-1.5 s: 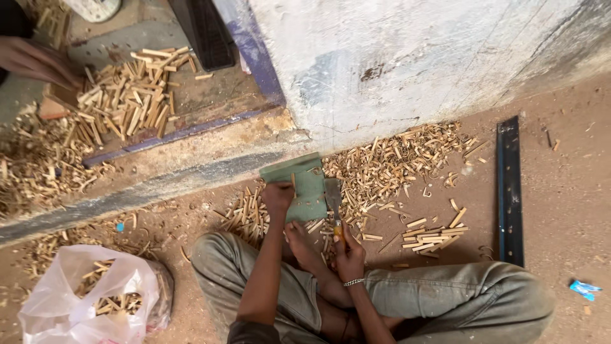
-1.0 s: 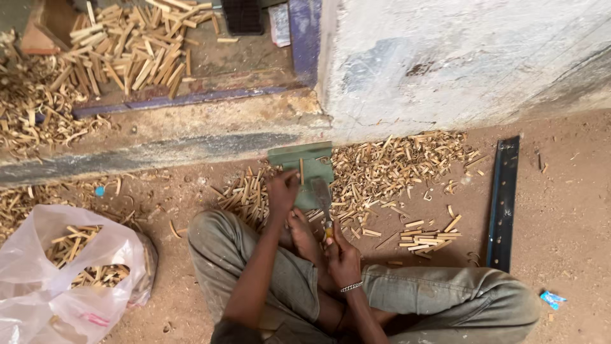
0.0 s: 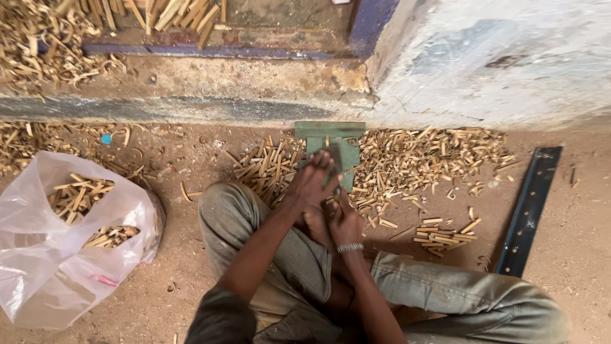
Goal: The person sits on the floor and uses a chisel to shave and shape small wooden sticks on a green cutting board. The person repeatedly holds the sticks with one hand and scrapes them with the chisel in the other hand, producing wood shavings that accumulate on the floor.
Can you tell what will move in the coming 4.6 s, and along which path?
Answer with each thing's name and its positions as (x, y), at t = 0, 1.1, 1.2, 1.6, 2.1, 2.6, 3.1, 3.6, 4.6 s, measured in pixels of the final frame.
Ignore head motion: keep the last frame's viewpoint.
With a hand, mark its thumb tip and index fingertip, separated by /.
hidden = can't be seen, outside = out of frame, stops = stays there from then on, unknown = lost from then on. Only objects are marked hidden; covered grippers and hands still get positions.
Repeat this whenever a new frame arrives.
yellow-handled chisel: (335, 183) (335, 198) (335, 190) (332, 172) (358, 191) (343, 193) (334, 197) (337, 191) (351, 189)
left hand: (335, 175)/(326, 165) (338, 190)/(332, 177) (338, 183)/(332, 170) (336, 160)/(332, 145) (325, 139)/(325, 136) (320, 141)/(323, 138) (334, 195)/(330, 179) (339, 188)/(331, 169) (314, 150)/(318, 147)
right hand: (338, 205)/(342, 188) (338, 217)/(341, 200) (337, 213)/(341, 196) (334, 182)/(338, 165) (358, 210)/(363, 194) (344, 217)/(351, 198) (336, 217)/(342, 200) (341, 210)/(344, 191) (351, 209)/(356, 194)

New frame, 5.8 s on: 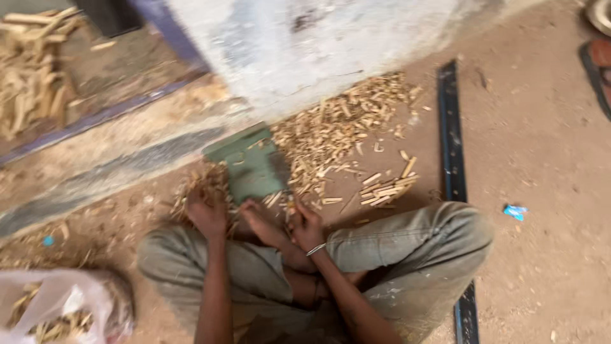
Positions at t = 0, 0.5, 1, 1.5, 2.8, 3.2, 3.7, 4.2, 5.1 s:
yellow-handled chisel: (287, 189) (280, 193) (262, 188) (312, 172) (292, 195) (282, 176) (292, 189) (285, 176) (294, 192)
small wooden stick: hidden hidden (272, 192) (246, 174) (238, 152) (238, 152) (238, 152) (238, 152) (251, 156)
left hand: (222, 187)/(209, 181) (408, 168)/(404, 165) (278, 208)/(275, 196) (250, 178)/(249, 173) (291, 189)/(289, 180) (280, 165)/(275, 155) (291, 184)/(287, 173) (286, 167)/(284, 158) (259, 154)/(264, 155)
right hand: (295, 212)/(292, 200) (308, 205)/(308, 191) (277, 213)/(271, 198) (321, 185)/(318, 173) (303, 215)/(301, 198) (289, 191)/(287, 173) (304, 209)/(300, 191) (293, 194)/(293, 176) (305, 213)/(304, 195)

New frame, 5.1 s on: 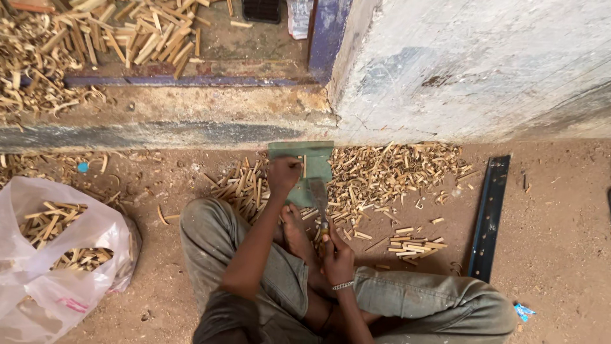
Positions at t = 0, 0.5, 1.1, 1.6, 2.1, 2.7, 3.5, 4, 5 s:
yellow-handled chisel: (322, 214) (316, 217) (312, 198) (318, 212) (317, 210) (328, 211) (311, 215) (310, 215) (323, 207)
left hand: (299, 166)/(303, 168) (314, 213)/(313, 204) (310, 193)/(302, 192) (314, 211)/(314, 197) (317, 202)/(313, 196) (309, 170)/(304, 168) (245, 189)/(238, 175) (377, 226)/(379, 222) (292, 173)/(292, 166)
right hand: (325, 237)/(329, 220) (318, 239)/(322, 225) (316, 221)/(321, 207) (322, 232)/(325, 215) (320, 224)/(320, 211) (332, 231)/(334, 216) (305, 229)/(312, 214) (288, 225)/(298, 209) (321, 234)/(329, 217)

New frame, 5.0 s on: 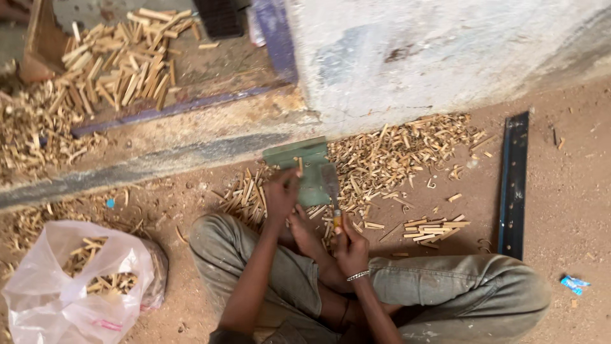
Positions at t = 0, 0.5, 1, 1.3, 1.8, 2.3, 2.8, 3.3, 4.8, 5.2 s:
yellow-handled chisel: (335, 203) (323, 209) (324, 195) (332, 184) (346, 202) (331, 207) (333, 216) (334, 211) (335, 207) (335, 205)
left hand: (297, 174)/(297, 167) (327, 207)/(321, 191) (330, 188)/(323, 172) (304, 164)/(305, 155) (307, 161)/(305, 160) (328, 199)/(325, 190) (332, 215)/(329, 201) (333, 208)/(329, 195) (331, 204)/(329, 190) (330, 201)/(328, 189)
right hand: (338, 229)/(344, 211) (329, 233)/(332, 213) (330, 210)/(331, 194) (337, 197)/(340, 180) (352, 223)/(355, 206) (335, 224)/(337, 207) (340, 240)/(342, 223) (340, 234)/(344, 216) (342, 228)/(343, 210) (341, 226)/(343, 209)

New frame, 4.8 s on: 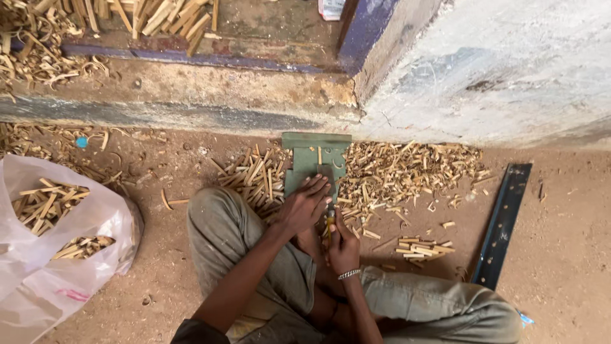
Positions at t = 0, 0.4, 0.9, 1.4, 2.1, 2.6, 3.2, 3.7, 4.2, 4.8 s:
yellow-handled chisel: (329, 204) (329, 202) (327, 201) (324, 185) (319, 197) (301, 187) (305, 197) (309, 199) (341, 196) (362, 197)
small wooden stick: (319, 156) (319, 156) (319, 156) (319, 156) (321, 176) hidden hidden hidden hidden hidden
small wooden stick: hidden hidden hidden hidden hidden hidden (419, 244) (325, 173) (312, 152) (308, 148)
left hand: (327, 200)/(327, 185) (327, 197)/(326, 184) (326, 193)/(324, 184) (325, 169)/(323, 159) (300, 177)/(306, 166) (330, 210)/(335, 199) (402, 244)/(404, 236) (309, 180)/(310, 176) (308, 147)/(305, 146) (306, 150)/(300, 148)
right hand: (332, 226)/(336, 208) (331, 223)/(335, 207) (330, 223)/(334, 207) (323, 197)/(328, 183) (319, 218)/(325, 201) (299, 216)/(304, 199) (301, 218)/(311, 197) (307, 219)/(313, 202) (340, 219)/(345, 203) (356, 217)/(365, 201)

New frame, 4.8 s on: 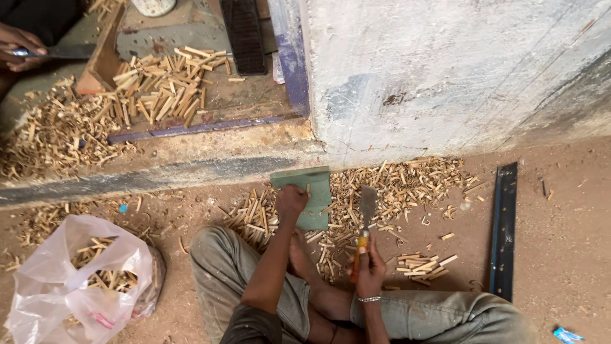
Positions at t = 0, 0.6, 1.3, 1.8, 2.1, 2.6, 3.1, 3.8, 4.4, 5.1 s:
yellow-handled chisel: (365, 227) (333, 234) (335, 233) (333, 219) (336, 240) (332, 224) (349, 240) (331, 238) (334, 240) (343, 225)
small wooden stick: (307, 190) (314, 190) (314, 190) (314, 190) (314, 190) (314, 190) (315, 190) (318, 192) (322, 198) (316, 187)
left hand: (310, 194)/(304, 193) (318, 205)/(325, 206) (337, 226)/(330, 215) (331, 215)/(329, 204) (335, 234)/(332, 223) (331, 222)/(324, 217) (322, 193)/(320, 192) (313, 205)/(319, 200) (330, 231)/(332, 222) (317, 183)/(316, 194)
right hand: (362, 247)/(370, 231) (338, 257)/(341, 239) (340, 256)/(342, 239) (340, 243)/(341, 227) (341, 258)/(344, 240) (334, 249)/(337, 235) (353, 260)/(356, 243) (335, 260)/(337, 245) (337, 258)/(338, 242) (346, 237)/(343, 227)

